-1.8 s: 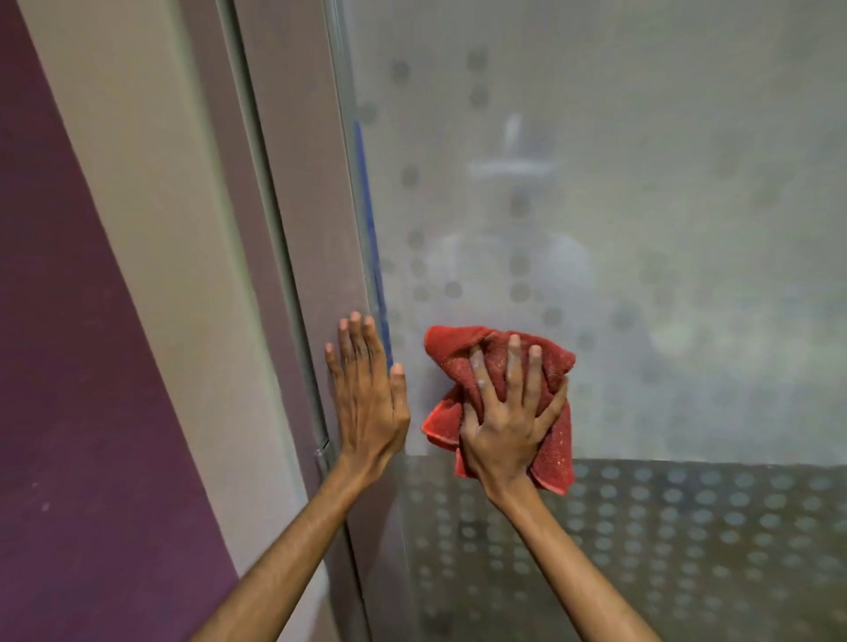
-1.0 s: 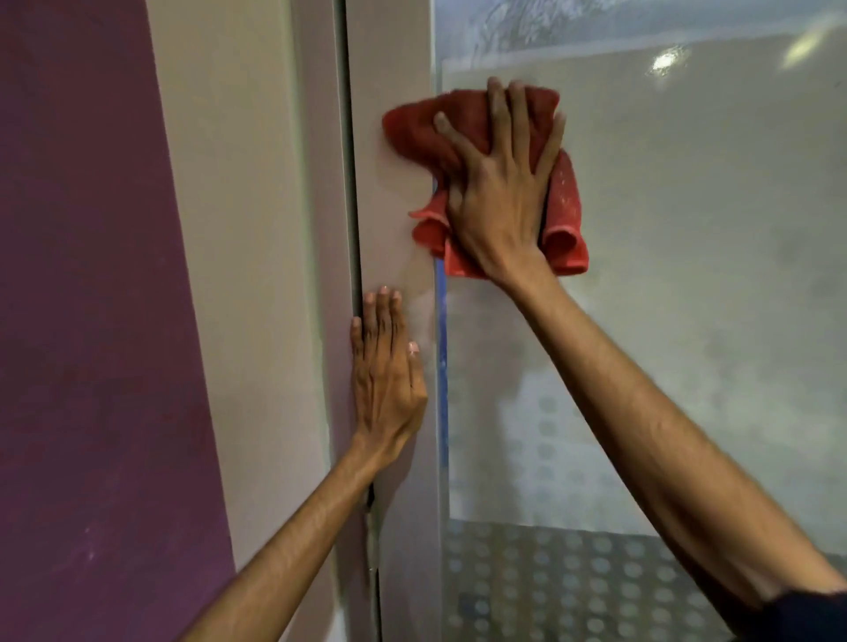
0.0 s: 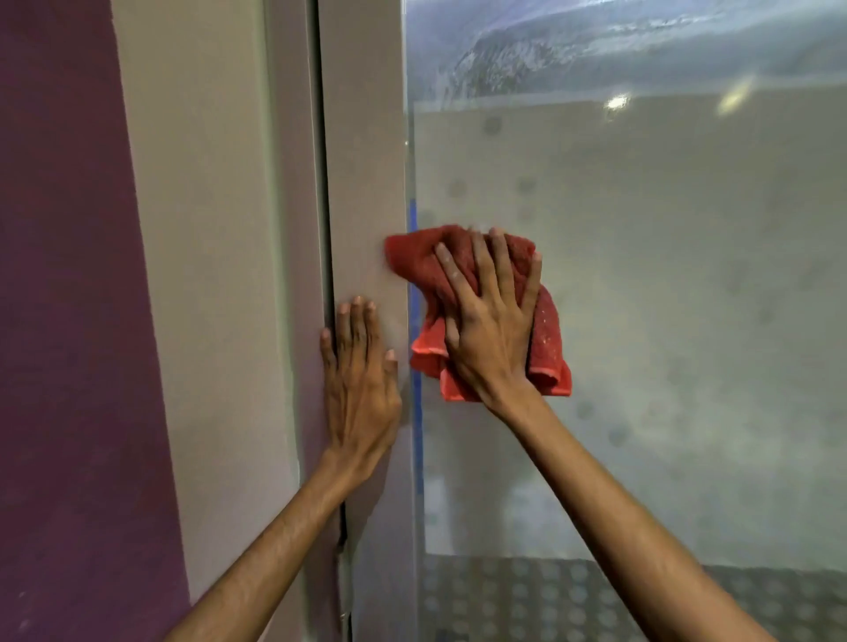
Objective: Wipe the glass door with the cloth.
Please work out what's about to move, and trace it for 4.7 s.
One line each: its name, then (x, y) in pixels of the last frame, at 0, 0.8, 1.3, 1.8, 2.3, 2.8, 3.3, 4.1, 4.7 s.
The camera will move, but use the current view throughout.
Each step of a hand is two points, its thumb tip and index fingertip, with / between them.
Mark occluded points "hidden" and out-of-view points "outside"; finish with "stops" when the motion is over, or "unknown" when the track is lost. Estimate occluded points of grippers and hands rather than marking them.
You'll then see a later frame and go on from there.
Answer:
red cloth: (483, 308) (708, 156) outside outside (826, 419) outside (808, 481) outside outside
left hand: (383, 348)/(362, 304) (578, 229)/(553, 170) (709, 217)/(690, 157) (659, 268)/(636, 216) (683, 296)/(666, 244) (731, 312)/(713, 262) (656, 365)/(646, 319) outside outside
right hand: (455, 298)/(449, 240) (672, 142)/(679, 83) outside outside (798, 428)/(767, 372) outside (777, 500)/(741, 440) outside outside

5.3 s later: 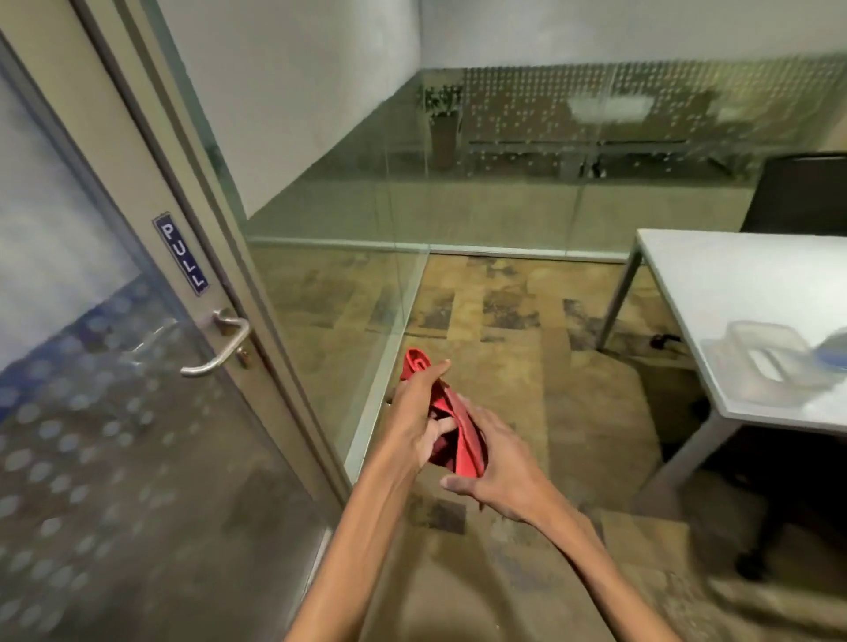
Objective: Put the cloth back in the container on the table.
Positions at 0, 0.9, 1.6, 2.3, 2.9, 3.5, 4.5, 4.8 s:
red cloth: (447, 417) (799, 450) (840, 406) (838, 325) (826, 339) (794, 362) (819, 355) (810, 354)
left hand: (454, 369)/(444, 377) (765, 418)/(737, 416) (792, 378)/(750, 357) (777, 333)/(784, 311) (793, 334)/(768, 334) (768, 359)/(753, 355) (805, 345)/(796, 347) outside
right hand: (437, 485)/(451, 397) (828, 423)/(787, 407) outside outside (843, 338)/outside (808, 365)/(812, 362) outside outside

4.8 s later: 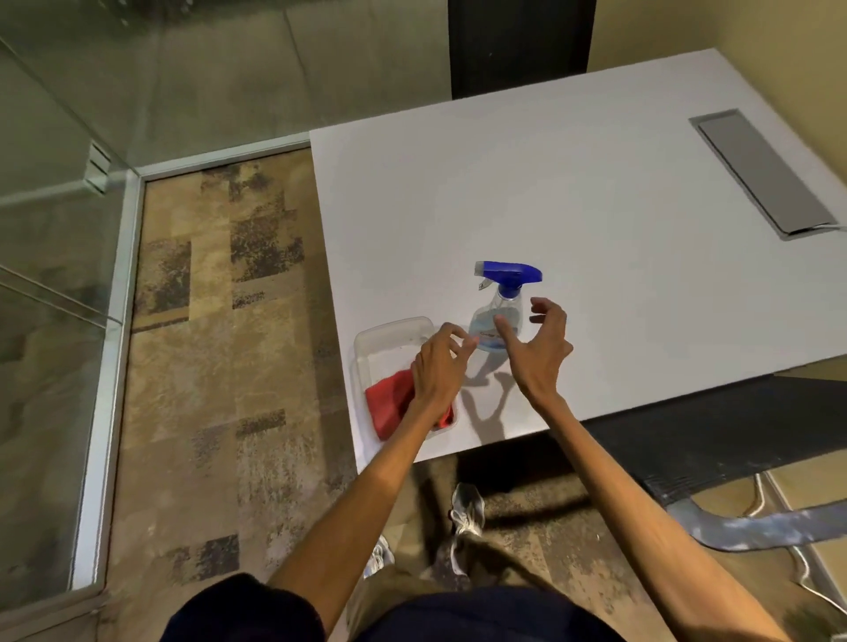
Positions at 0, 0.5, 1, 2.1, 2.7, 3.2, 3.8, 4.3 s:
spray bottle with blue trigger: (500, 311) (498, 313) (497, 312) (462, 287) (399, 311) (384, 328) (391, 338) (391, 336)
left hand: (477, 336)/(465, 337) (506, 325)/(489, 289) (509, 321)/(502, 300) (463, 292)/(454, 275) (403, 318)/(386, 304) (384, 332)/(368, 324) (387, 349)/(382, 329) (389, 345)/(374, 336)
right hand: (498, 315)/(530, 302) (495, 299)/(522, 274) (500, 294)/(511, 278) (457, 257)/(472, 254) (372, 292)/(387, 267) (359, 315)/(370, 293) (372, 324)/(382, 305) (385, 340)/(396, 316)

